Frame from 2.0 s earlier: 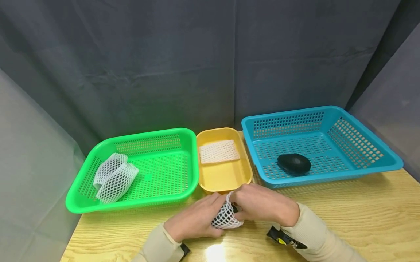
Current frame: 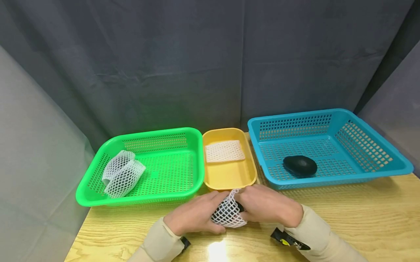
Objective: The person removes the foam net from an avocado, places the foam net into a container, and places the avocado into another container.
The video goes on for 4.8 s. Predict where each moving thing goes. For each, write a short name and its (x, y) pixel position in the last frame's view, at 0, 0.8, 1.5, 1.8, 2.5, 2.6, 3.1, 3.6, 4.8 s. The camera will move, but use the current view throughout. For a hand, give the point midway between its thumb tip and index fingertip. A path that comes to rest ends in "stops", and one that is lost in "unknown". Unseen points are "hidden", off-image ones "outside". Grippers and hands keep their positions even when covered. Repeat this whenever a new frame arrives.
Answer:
dark avocado: (229, 211) (230, 211) (228, 211) (228, 212) (232, 212) (232, 212) (233, 212) (235, 211) (240, 210)
left hand: (236, 208) (233, 210) (231, 212) (232, 213) (231, 213) (231, 213) (233, 211) (232, 208) (223, 213)
right hand: (247, 208) (246, 210) (234, 210) (234, 211) (237, 213) (237, 214) (238, 213) (239, 213) (245, 214)

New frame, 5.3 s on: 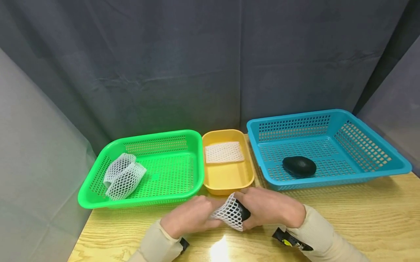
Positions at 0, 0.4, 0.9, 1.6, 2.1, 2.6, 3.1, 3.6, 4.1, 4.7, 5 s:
white foam net: (229, 212) (231, 211) (230, 211) (226, 210) (223, 208) (221, 206) (219, 203) (220, 199) (222, 194) (224, 184) (228, 179)
left hand: (233, 211) (235, 209) (229, 212) (226, 209) (224, 207) (221, 203) (220, 197) (220, 196) (220, 192) (224, 183) (227, 177)

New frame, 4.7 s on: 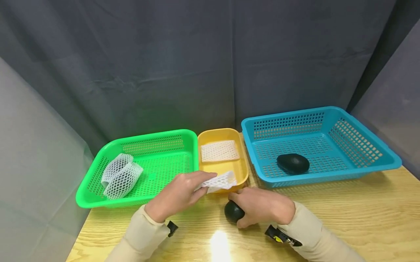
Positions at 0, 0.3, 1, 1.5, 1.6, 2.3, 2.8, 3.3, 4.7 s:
white foam net: (219, 182) (222, 177) (224, 161) (223, 156) (222, 155) (222, 147) (222, 144) (224, 139) (233, 138)
left hand: (218, 181) (221, 176) (223, 159) (222, 155) (222, 153) (221, 147) (221, 145) (222, 139) (228, 140)

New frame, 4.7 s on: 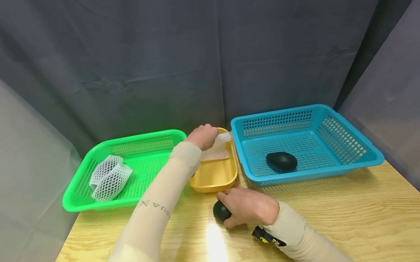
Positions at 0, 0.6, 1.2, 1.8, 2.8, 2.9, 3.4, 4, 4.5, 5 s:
white foam net: (222, 138) (223, 145) (224, 149) (222, 150) (222, 151) (222, 151) (220, 154) (199, 163) stops
left hand: (218, 139) (216, 148) (221, 156) (225, 158) (223, 159) (223, 159) (219, 156) (218, 151) (216, 149) (212, 147)

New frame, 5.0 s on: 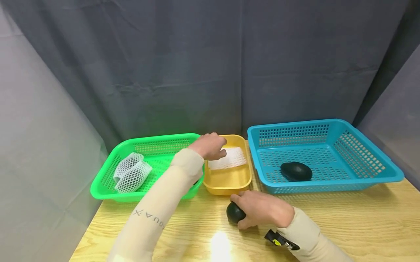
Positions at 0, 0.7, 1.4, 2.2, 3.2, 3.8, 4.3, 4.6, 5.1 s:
dark avocado: (236, 213) (238, 207) (246, 196) (255, 180) (280, 161) (290, 154) (296, 153) (302, 155) (310, 158)
left hand: (228, 151) (226, 151) (231, 150) (240, 155) (258, 159) (266, 159) (272, 158) stops
right hand: (242, 213) (243, 207) (248, 195) (256, 181) (277, 164) (288, 157) (297, 157) (304, 158) (312, 160)

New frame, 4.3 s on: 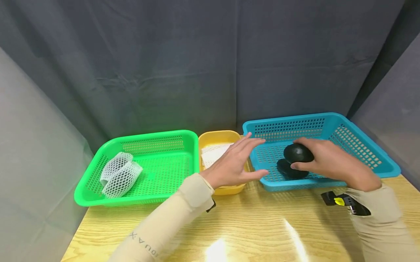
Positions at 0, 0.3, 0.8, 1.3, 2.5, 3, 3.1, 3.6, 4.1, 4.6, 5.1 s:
dark avocado: (299, 154) (304, 156) (312, 158) (316, 160) (312, 166) (314, 169) (315, 169) (316, 165) (316, 165) (316, 165) hidden
right hand: (294, 154) (301, 155) (309, 157) (314, 160) (311, 165) (312, 164) (312, 163) (314, 162) (314, 160) (303, 158) (292, 157)

